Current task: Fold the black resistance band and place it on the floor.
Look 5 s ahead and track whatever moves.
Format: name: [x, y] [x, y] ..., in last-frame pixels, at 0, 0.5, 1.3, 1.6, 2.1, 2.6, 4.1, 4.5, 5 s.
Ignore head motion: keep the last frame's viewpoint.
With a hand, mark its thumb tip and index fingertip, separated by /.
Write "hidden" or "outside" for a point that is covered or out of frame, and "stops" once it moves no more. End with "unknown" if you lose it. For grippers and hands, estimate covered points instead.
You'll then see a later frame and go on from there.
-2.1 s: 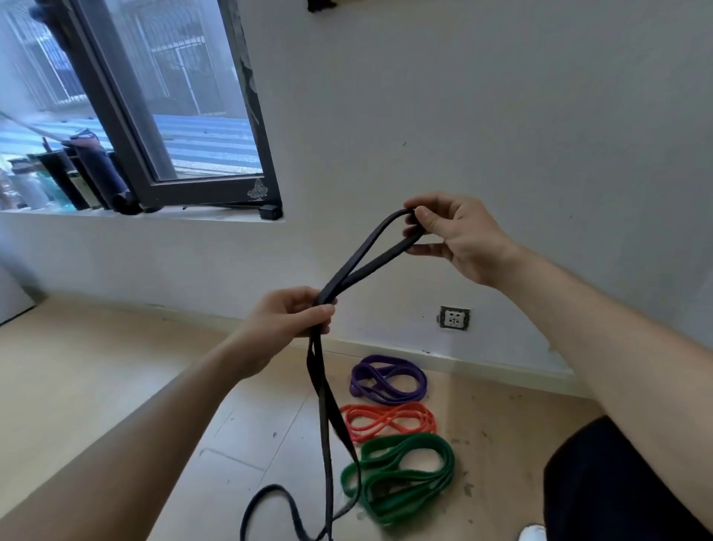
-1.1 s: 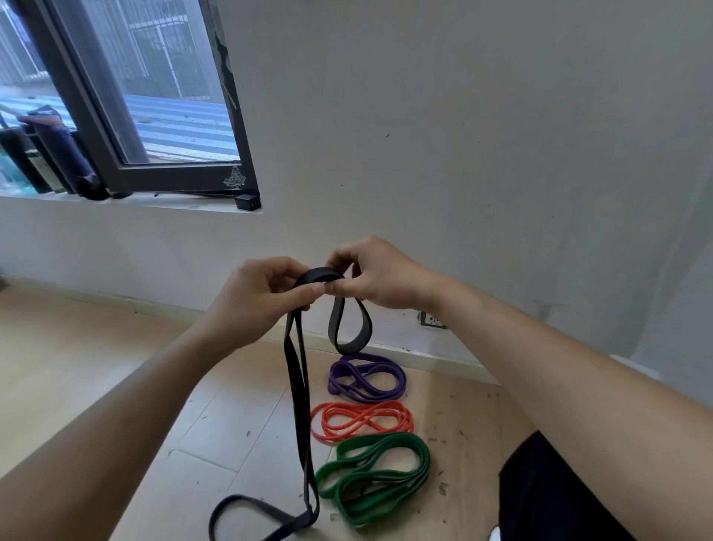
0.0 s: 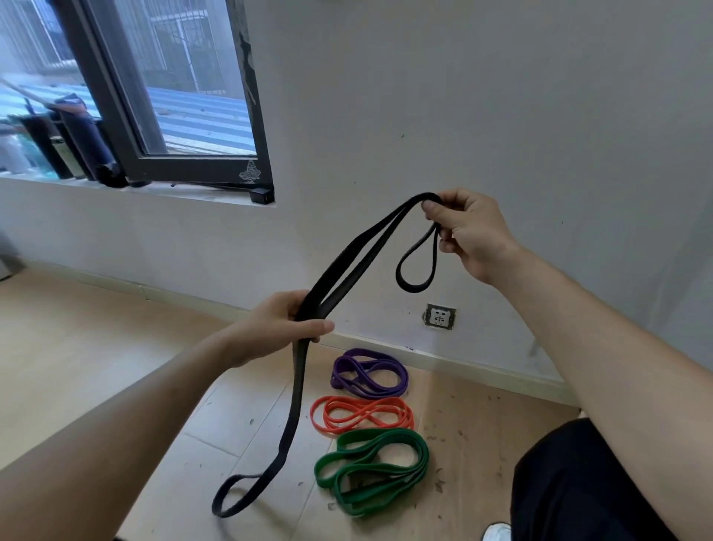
black resistance band: [311, 309] [301, 260] [284, 348] [300, 310] [323, 274] [331, 250] [319, 290] [347, 257] [356, 270]
left hand: [333, 325]/[328, 319] [289, 273]/[300, 267] [312, 269]/[316, 253] [318, 292]/[322, 272] [325, 298]/[333, 294] [285, 260]/[300, 252] [324, 313]/[327, 301] [324, 300]/[340, 290] [325, 289]/[344, 280]
right hand: [424, 207]/[428, 206] [429, 240]/[431, 238] [314, 287]/[311, 282] [328, 263]/[323, 261] [387, 210]/[385, 213] [397, 257]/[394, 259] [333, 292]/[327, 292] [369, 252]/[362, 257] [379, 271]/[381, 278]

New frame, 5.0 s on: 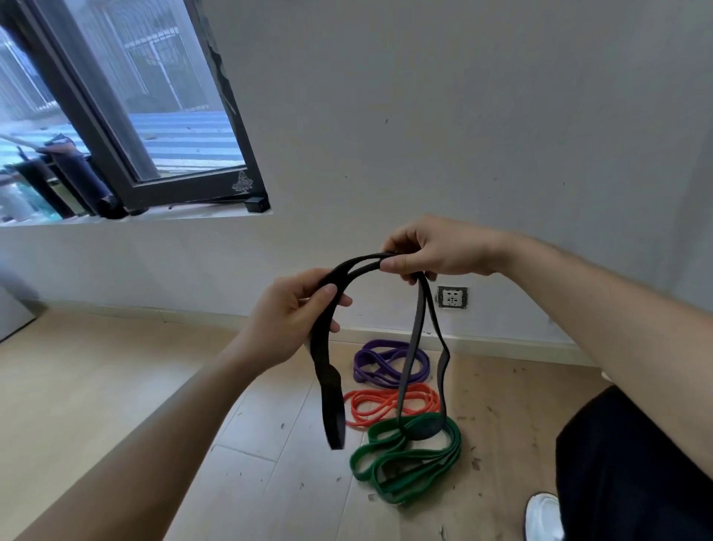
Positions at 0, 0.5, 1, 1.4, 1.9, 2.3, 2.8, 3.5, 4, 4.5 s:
black resistance band: [356, 265] [352, 255] [353, 272] [333, 263] [347, 219] [356, 241] [353, 251] [358, 266] [348, 259] [396, 307]
left hand: [328, 290]/[346, 278] [338, 296]/[339, 265] [328, 277]/[340, 258] [332, 283]/[340, 274] [303, 268]/[326, 270] [296, 253]/[313, 262] [334, 248]/[351, 240] [332, 276]/[348, 263] [325, 279]/[342, 281] [344, 323]/[349, 312]
right hand: [380, 264]/[383, 270] [375, 240]/[376, 250] [378, 317]/[374, 311] [342, 267]/[341, 274] [391, 209]/[388, 217] [403, 243]/[402, 249] [352, 273]/[345, 270] [360, 280]/[361, 278] [359, 255]/[359, 262] [356, 256]/[360, 258]

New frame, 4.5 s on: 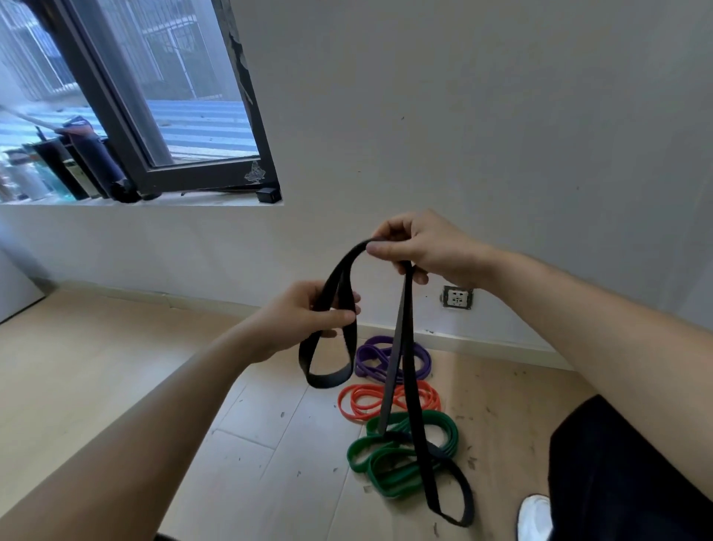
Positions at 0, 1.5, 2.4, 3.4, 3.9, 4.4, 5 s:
black resistance band: [405, 301] [401, 257] [378, 298] [342, 231] [350, 274] [327, 233] [329, 278]
left hand: [353, 314]/[358, 304] [310, 339]/[308, 333] [301, 243]/[313, 247] [331, 268]/[329, 270] [323, 252]/[330, 254] [303, 272]/[306, 272] [353, 283]/[352, 264]
right hand: [368, 249]/[372, 252] [411, 257]/[413, 257] [396, 343]/[393, 339] [344, 239]/[341, 227] [348, 306]/[344, 292] [348, 248]/[343, 246] [333, 229]/[327, 214]

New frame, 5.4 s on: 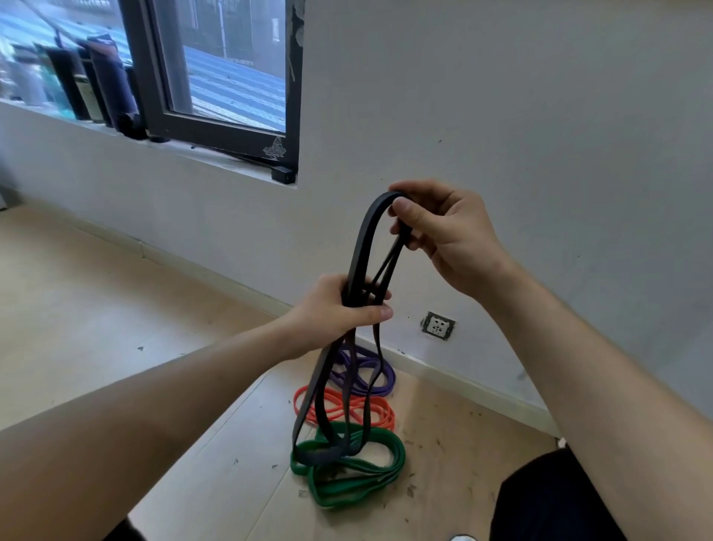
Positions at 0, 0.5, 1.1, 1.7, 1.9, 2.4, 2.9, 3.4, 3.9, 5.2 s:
black resistance band: [356, 296] [365, 302] [341, 287] [370, 315] [365, 305] [367, 306] [373, 313] [355, 279] [343, 291] [376, 265]
left hand: [389, 311]/[387, 296] [377, 328]/[378, 326] [338, 300]/[343, 288] [371, 321]/[382, 318] [371, 328]/[381, 324] [406, 325]/[400, 299] [402, 334]/[384, 329] [354, 295]/[350, 289] [357, 299]/[358, 292] [371, 290]/[371, 277]
right hand: [395, 208]/[391, 192] [453, 194]/[446, 182] [450, 230]/[440, 219] [423, 195]/[419, 179] [418, 208]/[412, 190] [420, 198]/[415, 179] [442, 199]/[438, 183] [458, 278]/[449, 261] [377, 321]/[371, 281] [430, 256]/[421, 257]

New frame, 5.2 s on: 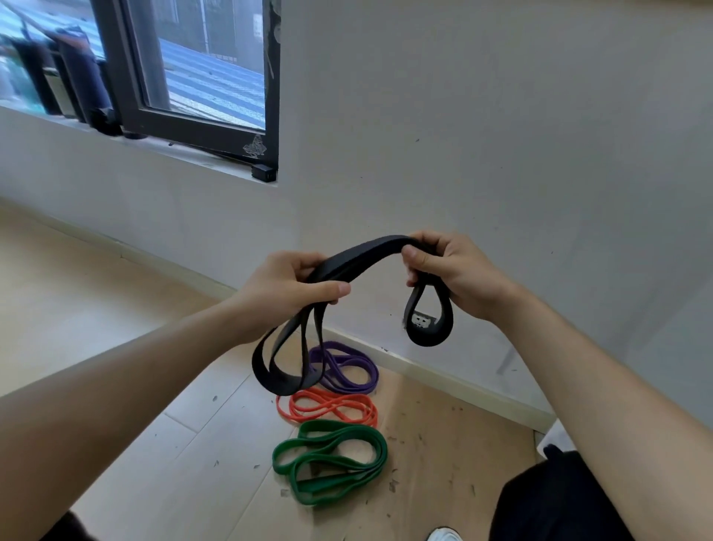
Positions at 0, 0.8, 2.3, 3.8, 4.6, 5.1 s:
black resistance band: [351, 262] [326, 297] [330, 315] [284, 483] outside outside
left hand: [346, 287]/[346, 274] [326, 320]/[326, 296] [334, 326]/[334, 317] [247, 517]/[241, 492] [292, 530]/[282, 496] [266, 525]/[268, 514]
right hand: [404, 253]/[395, 254] [341, 307]/[339, 299] [344, 329]/[344, 318] [311, 456]/[305, 448] [366, 536]/[359, 524] [373, 537]/[364, 526]

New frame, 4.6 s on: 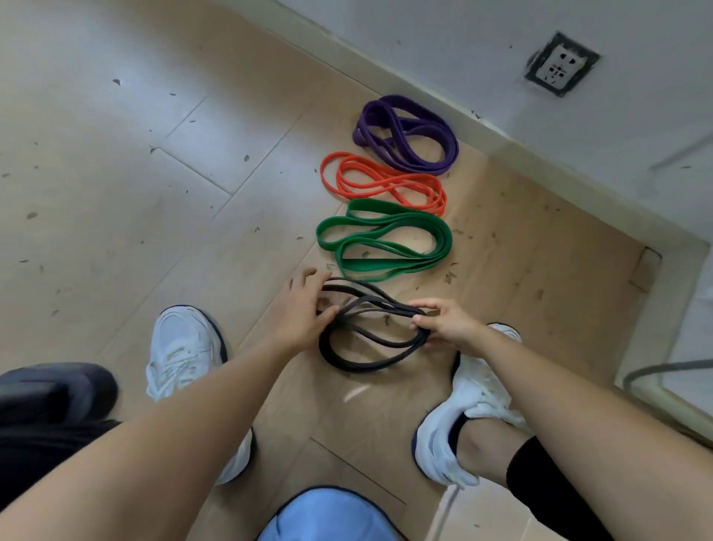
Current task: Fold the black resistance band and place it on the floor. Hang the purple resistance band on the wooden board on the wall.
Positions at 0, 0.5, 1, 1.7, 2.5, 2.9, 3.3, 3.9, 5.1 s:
black resistance band: [371, 323] [369, 322] [377, 323] [380, 299] [373, 298] [373, 298] [373, 298] [373, 298] hidden
purple resistance band: [405, 135] [405, 135] [405, 135] [405, 135] [405, 135] [405, 135] [405, 135] [401, 129] outside
left hand: [337, 305]/[327, 272] [311, 295]/[312, 285] [354, 355]/[349, 324] [327, 327]/[317, 320] [330, 288]/[326, 281] [371, 211]/[370, 214] [391, 179]/[386, 166] [377, 214]/[375, 191] unknown
right hand: [414, 319]/[407, 308] [420, 319]/[411, 308] [424, 314]/[420, 300] [434, 293]/[438, 284] [434, 289]/[438, 280] [446, 217]/[447, 212] [452, 155]/[458, 160] [437, 147]/[437, 150] unknown

